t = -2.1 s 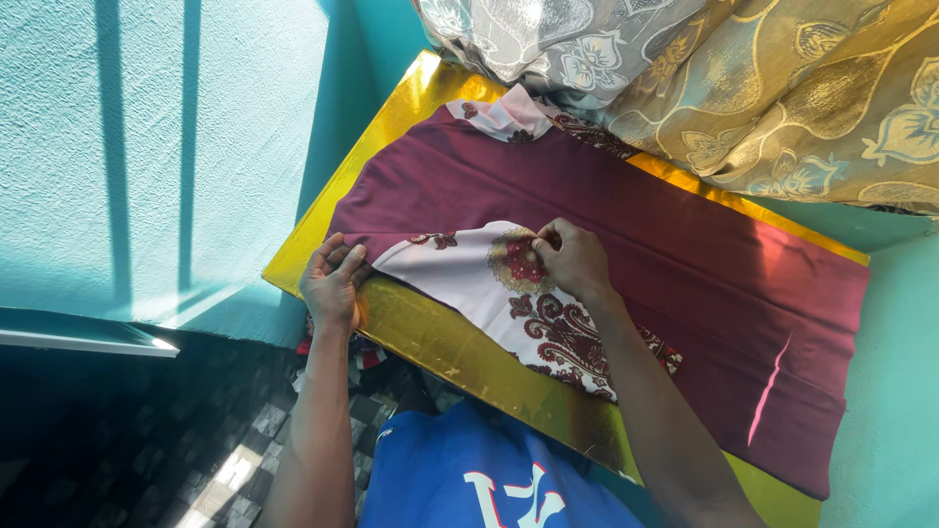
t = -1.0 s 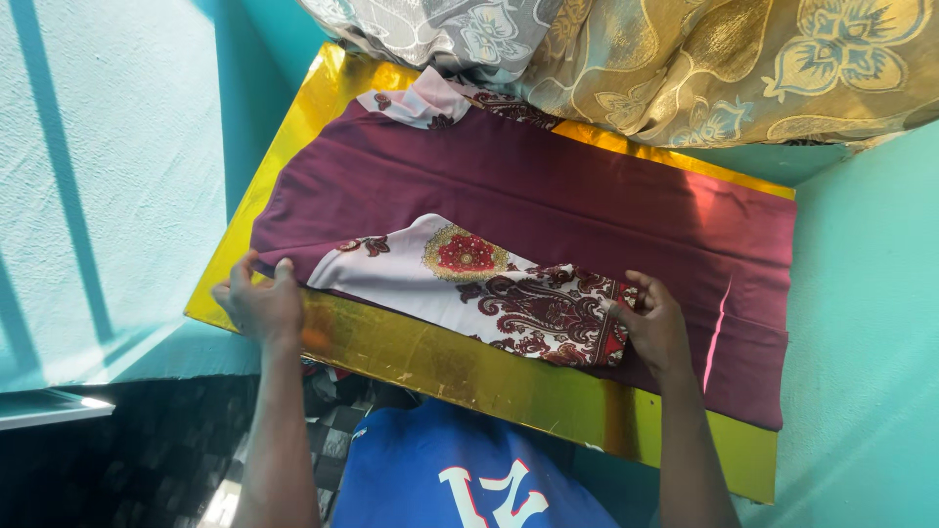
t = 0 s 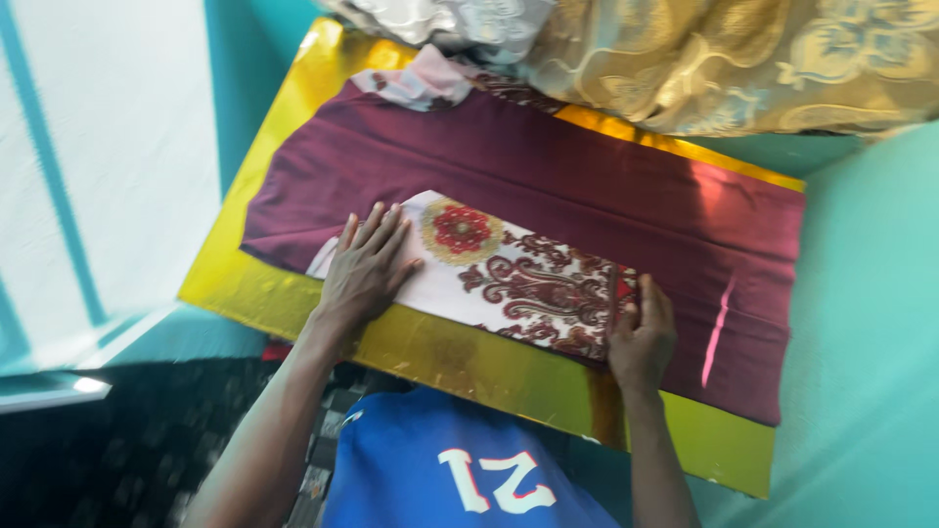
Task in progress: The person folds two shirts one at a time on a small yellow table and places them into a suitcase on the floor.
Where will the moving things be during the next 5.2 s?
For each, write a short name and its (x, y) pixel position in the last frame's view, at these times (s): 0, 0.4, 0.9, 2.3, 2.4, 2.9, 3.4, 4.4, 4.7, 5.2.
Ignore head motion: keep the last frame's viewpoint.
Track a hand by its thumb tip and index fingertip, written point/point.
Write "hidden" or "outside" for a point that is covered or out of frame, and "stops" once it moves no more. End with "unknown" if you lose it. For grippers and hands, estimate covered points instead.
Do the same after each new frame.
maroon shirt with patterned sleeves: (528, 227) (538, 232) (520, 220) (502, 207) (511, 207) (506, 236) (505, 254) (491, 277) (482, 281) (474, 289)
left hand: (419, 265)/(404, 220) (416, 268)/(388, 212) (436, 282)/(422, 233) (284, 203)/(278, 159) (297, 206)/(290, 169) (351, 230)/(339, 178) (348, 133)/(334, 118) (359, 163)/(362, 163) (348, 213)/(353, 197) (344, 249)/(347, 233)
right hand: (633, 305)/(647, 274) (605, 305)/(651, 293) (607, 310)/(648, 302) (432, 244)/(446, 224) (464, 253)/(484, 235) (634, 307)/(678, 307) (658, 307)/(691, 297) (721, 351)/(731, 321) (725, 374)/(733, 350) (758, 384)/(756, 360)

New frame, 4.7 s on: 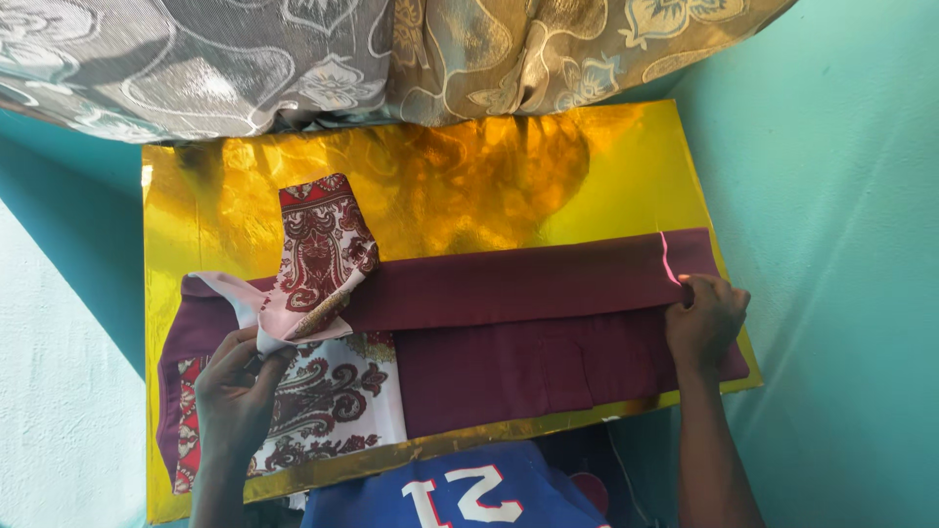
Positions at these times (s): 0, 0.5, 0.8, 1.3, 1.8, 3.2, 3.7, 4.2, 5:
maroon shirt with patterned sleeves: (448, 340) (444, 351) (448, 357) (446, 350) (468, 344) (438, 351) (448, 351) (455, 350) (461, 352)
left hand: (285, 355)/(282, 334) (300, 391)/(295, 373) (371, 326)/(356, 309) (515, 305)/(475, 254) (394, 299)/(356, 271) (246, 302)/(248, 293) (384, 382)/(375, 358) (362, 412)/(359, 398) (337, 333)/(273, 299)
right hand: (685, 304)/(683, 282) (713, 298)/(703, 279) (682, 285)/(678, 270) (589, 248)/(632, 215) (638, 224)/(679, 203) (558, 322)/(561, 318) (524, 320)/(535, 295) (558, 285)/(553, 284) (555, 275)/(564, 285)

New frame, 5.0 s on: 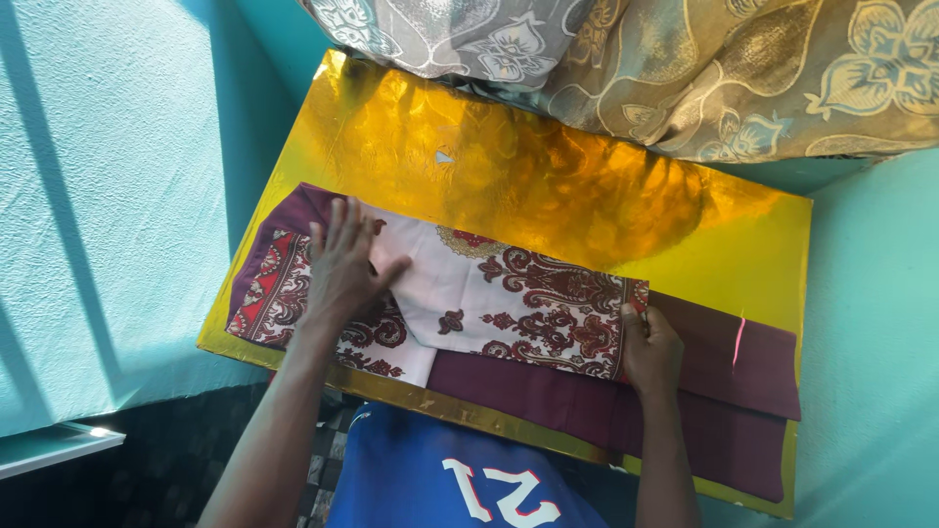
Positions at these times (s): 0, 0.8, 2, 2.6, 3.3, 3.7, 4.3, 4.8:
maroon shirt with patterned sleeves: (506, 334) (476, 321) (473, 318) (493, 331) (513, 342) (520, 347) (527, 337) (417, 295)
left hand: (410, 264)/(371, 210) (384, 256)/(417, 243) (311, 220)/(318, 187) (306, 240)/(306, 192) (507, 337)/(500, 279) (523, 347)/(512, 287) (506, 313)/(497, 272) (340, 221)/(400, 233)
right hand: (626, 307)/(629, 322) (459, 304)/(466, 266) (424, 265)/(436, 247) (432, 271)/(466, 246) (765, 370)/(813, 389) (815, 389)/(826, 422) (763, 353)/(779, 321) (392, 266)/(425, 235)

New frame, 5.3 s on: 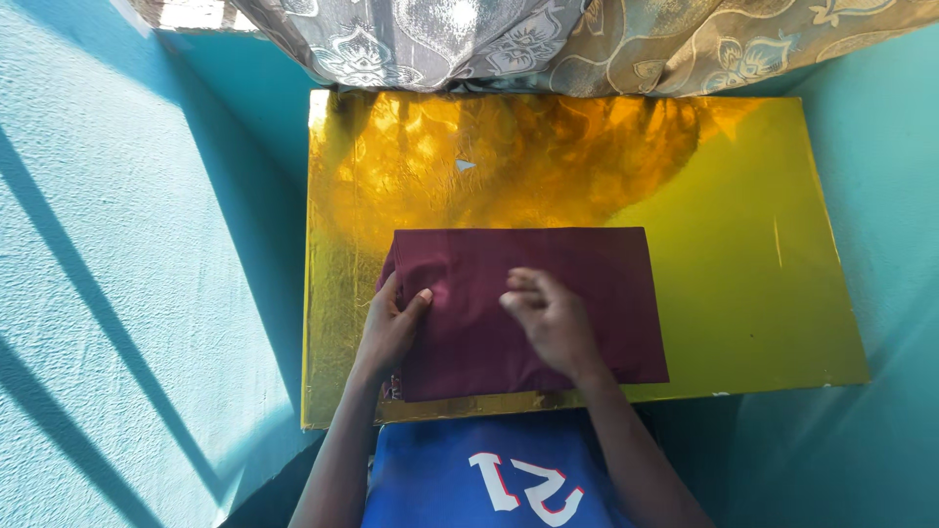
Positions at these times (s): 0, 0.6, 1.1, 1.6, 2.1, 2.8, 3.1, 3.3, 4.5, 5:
maroon shirt with patterned sleeves: (516, 311) (523, 304) (531, 303) (531, 303) (531, 303) (539, 307) (542, 309) (493, 301) (474, 306) (503, 295)
left hand: (430, 292)/(425, 265) (457, 288)/(443, 263) (518, 329)/(476, 278) (514, 324)/(470, 272) (519, 273)/(475, 236) (506, 234)/(476, 204) (507, 278)/(527, 253) (459, 271)/(508, 252) (438, 329)/(424, 275) (473, 353)/(455, 293)
right hand: (506, 297)/(514, 274) (594, 247)/(623, 224) (621, 290)/(655, 259) (552, 281)/(566, 244) (595, 244)/(616, 219) (650, 329)/(648, 309) (657, 315)/(629, 280) (572, 321)/(551, 273) (483, 241)/(514, 205) (525, 320)/(528, 285)

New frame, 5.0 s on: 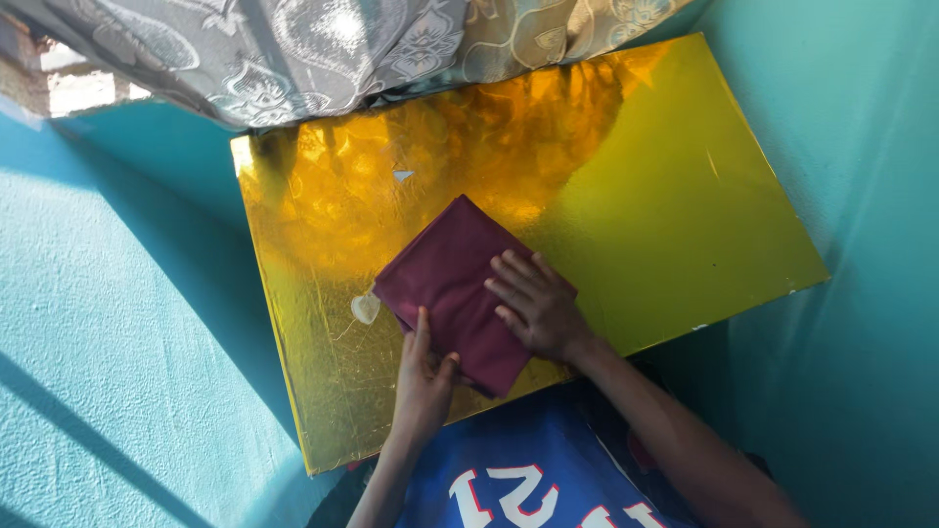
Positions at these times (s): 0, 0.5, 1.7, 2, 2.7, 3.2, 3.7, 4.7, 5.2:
maroon shirt with patterned sleeves: (469, 293) (505, 300) (608, 223) (603, 226) (595, 210) (567, 254) (498, 469) outside outside
left hand: (457, 357)/(425, 304) (494, 235)/(468, 183) (572, 301)/(572, 288) (600, 228)/(566, 190) (560, 228)/(513, 205) (547, 286)/(498, 271) outside/(443, 511) outside outside
right hand: (498, 311)/(491, 277) (565, 290)/(565, 259) (678, 269)/(668, 259) (601, 222)/(603, 184) (624, 165)/(644, 135) (592, 225)/(617, 194) (522, 398)/(501, 356) outside outside

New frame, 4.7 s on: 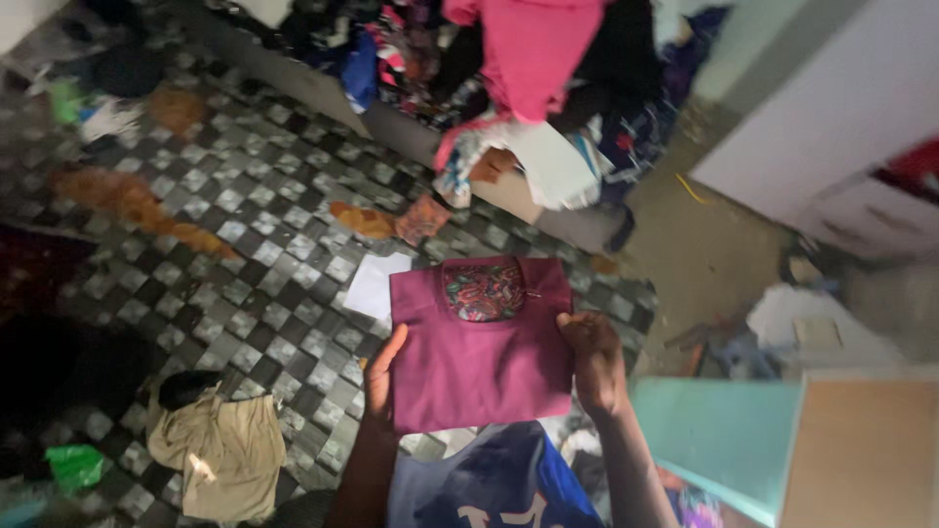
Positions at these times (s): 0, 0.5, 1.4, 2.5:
maroon shirt with patterned sleeves: (481, 343) (354, 220) (187, 21) outside
left hand: (399, 331)/(419, 327) (279, 244)/(304, 228) (124, 16)/(158, 23) outside
right hand: (563, 319)/(567, 319) (417, 168)/(431, 168) outside outside

